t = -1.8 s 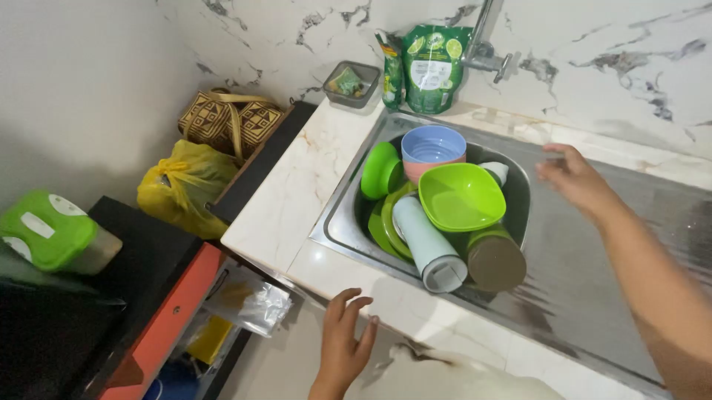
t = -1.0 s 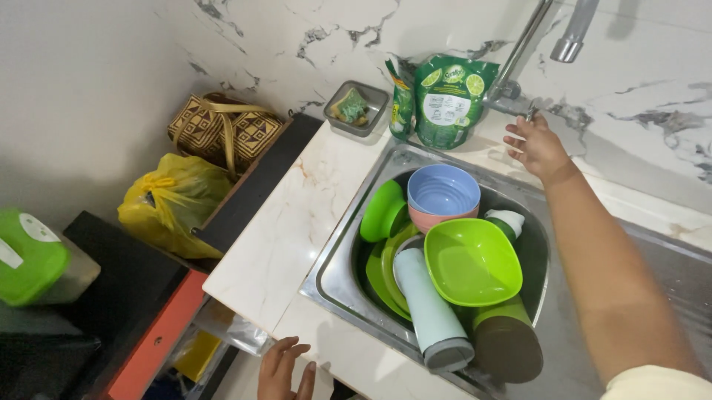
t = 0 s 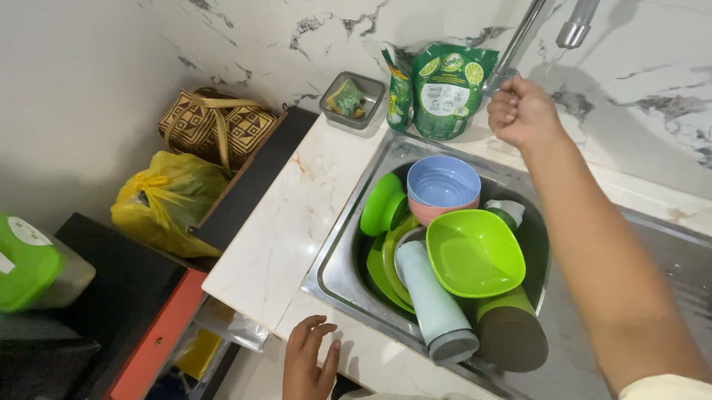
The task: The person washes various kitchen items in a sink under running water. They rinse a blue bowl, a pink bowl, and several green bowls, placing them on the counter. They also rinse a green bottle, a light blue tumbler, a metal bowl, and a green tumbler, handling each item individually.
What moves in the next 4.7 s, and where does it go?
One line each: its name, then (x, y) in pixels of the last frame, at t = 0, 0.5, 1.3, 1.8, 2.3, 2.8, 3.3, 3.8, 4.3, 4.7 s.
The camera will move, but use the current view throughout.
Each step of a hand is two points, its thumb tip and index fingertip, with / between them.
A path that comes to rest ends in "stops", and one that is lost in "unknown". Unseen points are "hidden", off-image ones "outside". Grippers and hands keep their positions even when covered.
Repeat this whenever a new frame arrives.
blue ribbed bowl: (443, 182) (443, 182) (439, 150) (498, 144) (474, 152) (480, 155) (474, 172) (482, 165) (463, 174) (474, 168)
chrome faucet handle: (514, 87) (523, 95) (523, 95) (523, 95) (523, 95) (523, 95) (523, 95) (523, 95) (513, 102) (516, 104)
left hand: (338, 346)/(336, 332) (335, 346)/(333, 332) (363, 317)/(365, 300) (492, 221)/(511, 164) (487, 220)/(492, 181) (499, 188)/(493, 177) (461, 122)/(473, 134) (473, 119)/(475, 131) (448, 125)/(456, 132) (471, 124)/(471, 128)
right hand: (515, 78)/(515, 84) (486, 84)/(482, 103) (483, 144)/(485, 135) (550, 159)/(564, 127) (521, 161)/(526, 123) (530, 132)/(531, 140) (479, 125)/(479, 112) (530, 103)/(531, 108) (519, 89)/(518, 98) (529, 101)/(526, 110)

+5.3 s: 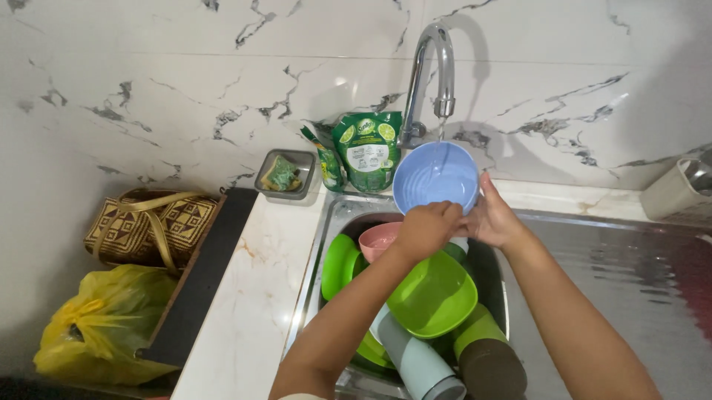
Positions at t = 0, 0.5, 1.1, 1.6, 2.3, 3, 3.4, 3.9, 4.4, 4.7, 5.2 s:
blue ribbed bowl: (436, 180) (429, 208) (447, 193) (427, 198) (416, 213) (419, 199) (433, 190) (445, 198) (475, 215) (559, 223) (635, 262)
pink ribbed bowl: (380, 240) (380, 240) (380, 240) (380, 240) (380, 240) (380, 240) (380, 240) (380, 240) (380, 240) (380, 240) (410, 233)
left hand: (457, 222)/(453, 212) (424, 246)/(427, 202) (427, 206)/(411, 178) (413, 194)/(393, 178) (401, 194)/(399, 183) (391, 188)/(387, 172) (402, 187)/(407, 187) (430, 198)/(423, 214) (439, 199)/(441, 196) (436, 213)/(436, 202) (420, 234)/(417, 240)
right hand: (488, 175)/(456, 186) (456, 191)/(459, 177) (489, 180)/(463, 187) (457, 192)/(465, 178) (425, 208)/(420, 202) (423, 230)/(417, 228) (468, 186)/(471, 174) (443, 214)/(465, 160) (476, 255)/(478, 202) (584, 224)/(611, 213) (680, 289)/(674, 288)

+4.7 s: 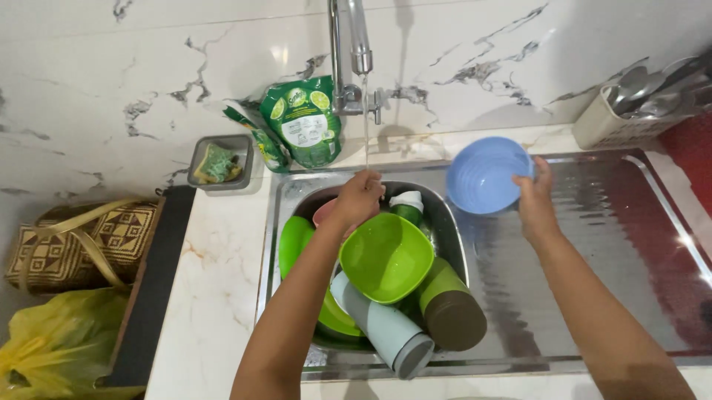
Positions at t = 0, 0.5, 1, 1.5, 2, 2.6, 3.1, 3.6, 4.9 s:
blue ribbed bowl: (489, 176) (561, 200) stops
pink ribbed bowl: (328, 214) (336, 213) (345, 209) (335, 184) (319, 187) (354, 168) (329, 180) (353, 184) (323, 171)
left hand: (379, 185)/(378, 175) (367, 210)/(365, 216) (349, 192)/(350, 193) (350, 162)/(355, 162) (371, 150)/(364, 147) (374, 183)/(364, 172) (338, 166)/(328, 163) (354, 173)/(353, 168) (383, 197)/(360, 149)
right hand: (514, 172)/(536, 158) (601, 216)/(597, 216) (571, 184)/(590, 163) (432, 170)/(426, 167) (370, 196)/(389, 138) (411, 170)/(423, 140) (389, 190)/(401, 144) (374, 184)/(368, 162) (418, 147)/(393, 163)

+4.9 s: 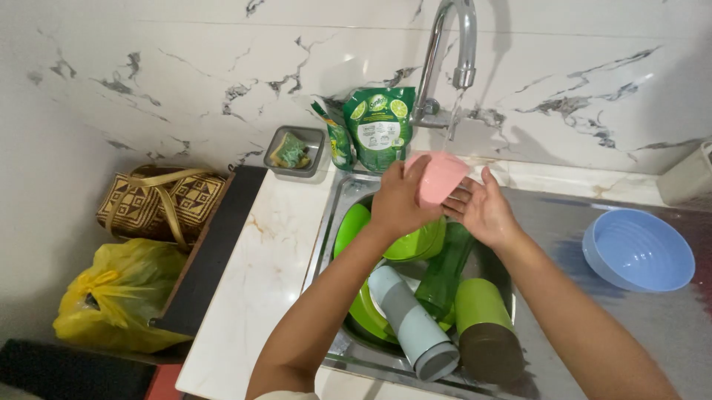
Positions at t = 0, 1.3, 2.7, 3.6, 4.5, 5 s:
pink ribbed bowl: (437, 180) (431, 181) (571, 215) (660, 253) (650, 254) (656, 259)
large lime green square bowl: (414, 241) (414, 241) (414, 241) (412, 231) (433, 163) (449, 182)
left hand: (443, 211)/(427, 159) (400, 163)/(409, 167) (432, 184)/(440, 179) (430, 243)/(417, 237) (452, 189)/(443, 188) (463, 229)/(463, 224)
right hand: (486, 167)/(456, 179) (471, 178)/(453, 181) (614, 243)/(632, 203) outside/(707, 278) (701, 264)/(709, 266) (493, 189)/(469, 189)

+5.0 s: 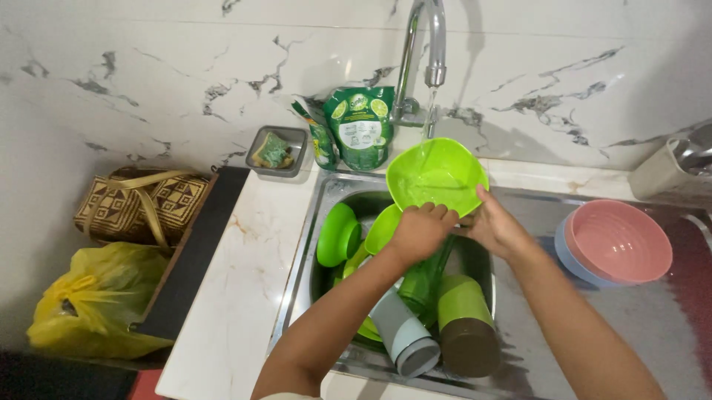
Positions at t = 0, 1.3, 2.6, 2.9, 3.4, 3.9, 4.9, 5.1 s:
large lime green square bowl: (436, 179) (444, 187) (432, 196) (423, 198) (418, 197) (422, 190) (456, 187) (451, 183)
left hand: (449, 224)/(449, 219) (418, 198)/(398, 166) (401, 206)/(393, 192) (400, 207)/(386, 187) (392, 202)/(381, 184) (389, 195)/(397, 189) (439, 215)/(418, 181) (458, 214)/(443, 216)
right hand: (478, 186)/(455, 186) (480, 194)/(469, 195) (416, 224)/(404, 203) (426, 221)/(421, 197) (423, 234)/(419, 215) (470, 185)/(445, 189) (493, 180)/(498, 166) (481, 180)/(486, 163)

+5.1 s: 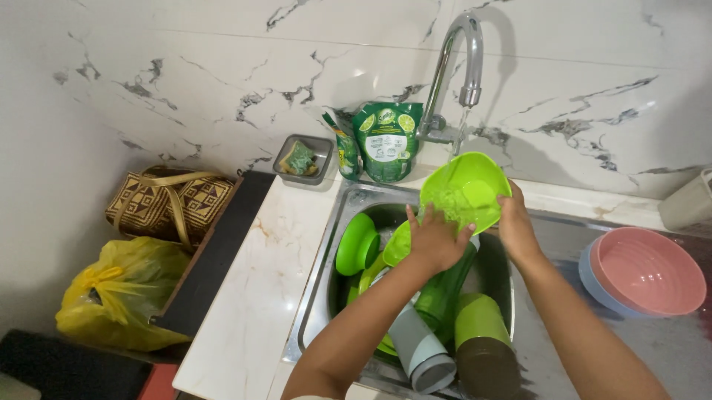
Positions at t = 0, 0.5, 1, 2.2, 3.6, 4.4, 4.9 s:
large lime green square bowl: (465, 194) (456, 209) (460, 198) (436, 217) (666, 254) (656, 257) (656, 257)
small lime green bowl: (397, 247) (397, 247) (397, 247) (397, 247) (397, 247) (397, 247) (407, 233)
left hand: (471, 226)/(456, 228) (439, 255)/(433, 219) (441, 219)/(428, 218) (411, 213)/(415, 173) (413, 237)/(413, 223) (360, 219)/(353, 206) (356, 232)/(353, 223)
right hand: (495, 193)/(501, 177) (488, 197)/(492, 185) (499, 200)/(487, 198) (441, 215)/(444, 223) outside (517, 246)/(524, 216) (431, 266)/(433, 252)

